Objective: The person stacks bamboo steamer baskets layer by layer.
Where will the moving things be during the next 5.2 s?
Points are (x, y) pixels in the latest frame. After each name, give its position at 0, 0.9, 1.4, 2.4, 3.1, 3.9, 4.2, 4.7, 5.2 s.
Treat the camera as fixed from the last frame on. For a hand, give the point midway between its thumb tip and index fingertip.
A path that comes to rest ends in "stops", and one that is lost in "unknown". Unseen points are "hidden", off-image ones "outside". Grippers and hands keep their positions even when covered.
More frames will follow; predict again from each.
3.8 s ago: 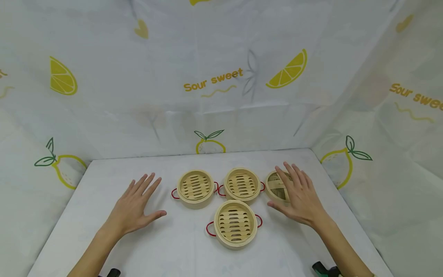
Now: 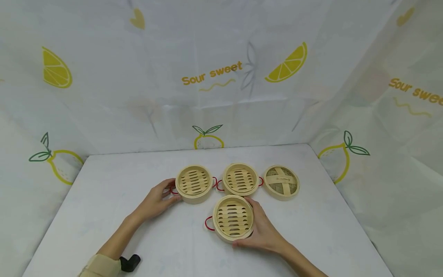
bamboo steamer basket with red handles: (233, 218) (235, 216) (235, 213) (228, 202) (225, 194) (220, 188) (219, 185) (215, 182) (214, 181)
right hand: (243, 220) (245, 219) (246, 214) (238, 203) (235, 196) (229, 190) (228, 187) (223, 184) (222, 182)

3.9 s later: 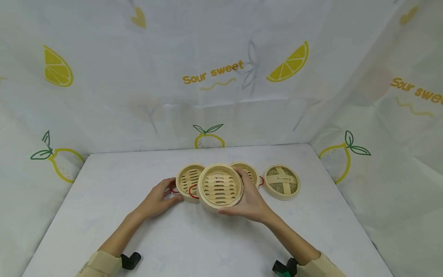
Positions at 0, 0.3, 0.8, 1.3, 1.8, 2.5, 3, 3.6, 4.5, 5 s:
bamboo steamer basket with red handles: (220, 187) (219, 185) (215, 182) (214, 180) (210, 179) (207, 176) (203, 176) (201, 174) (197, 173) (195, 173)
right hand: (230, 189) (229, 187) (223, 183) (222, 181) (220, 180) (215, 178) (212, 176) (210, 175) (206, 174) (205, 174)

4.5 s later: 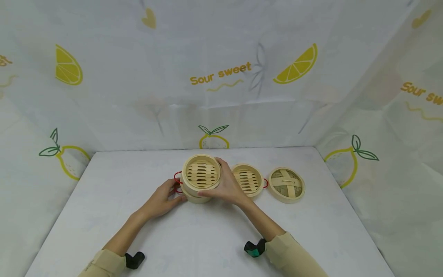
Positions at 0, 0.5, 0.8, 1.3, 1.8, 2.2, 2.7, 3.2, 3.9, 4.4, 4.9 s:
right hand: (211, 175) (209, 175) (209, 175) (208, 175) (207, 175) (207, 175) (208, 175) (208, 176) (218, 176) (229, 175) (242, 173)

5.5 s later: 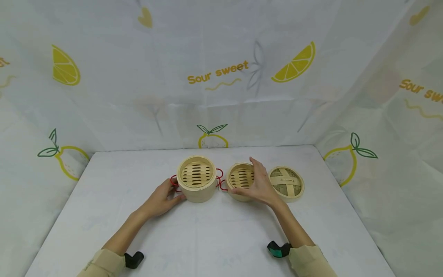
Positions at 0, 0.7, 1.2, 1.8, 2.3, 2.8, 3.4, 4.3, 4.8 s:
bamboo steamer basket with red handles: (242, 179) (244, 179) (245, 180) (246, 178) (247, 177) (249, 174) (251, 171) (247, 165) (244, 163)
right hand: (247, 174) (249, 180) (250, 180) (250, 179) (252, 177) (254, 175) (256, 171) (252, 166) (249, 165)

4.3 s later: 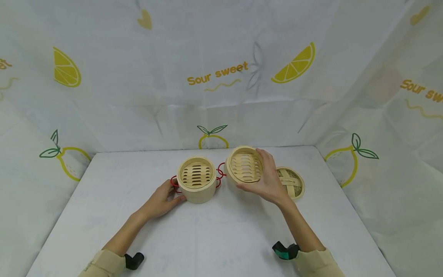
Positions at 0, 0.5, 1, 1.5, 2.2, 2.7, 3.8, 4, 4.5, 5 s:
bamboo steamer basket with red handles: (245, 166) (242, 165) (237, 163) (230, 161) (221, 162) (216, 163) (207, 163) (205, 163) (201, 165) (198, 166)
right hand: (252, 167) (249, 165) (244, 164) (237, 162) (228, 163) (223, 164) (214, 165) (212, 166) (207, 167) (205, 167)

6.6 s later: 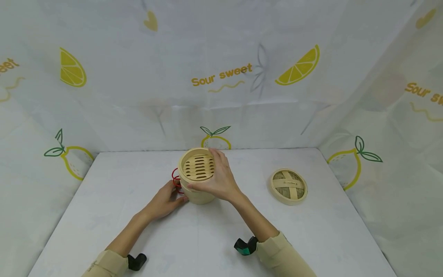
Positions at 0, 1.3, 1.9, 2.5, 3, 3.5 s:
right hand: (203, 166) (204, 166) (206, 166) (212, 166) (217, 167) (225, 167)

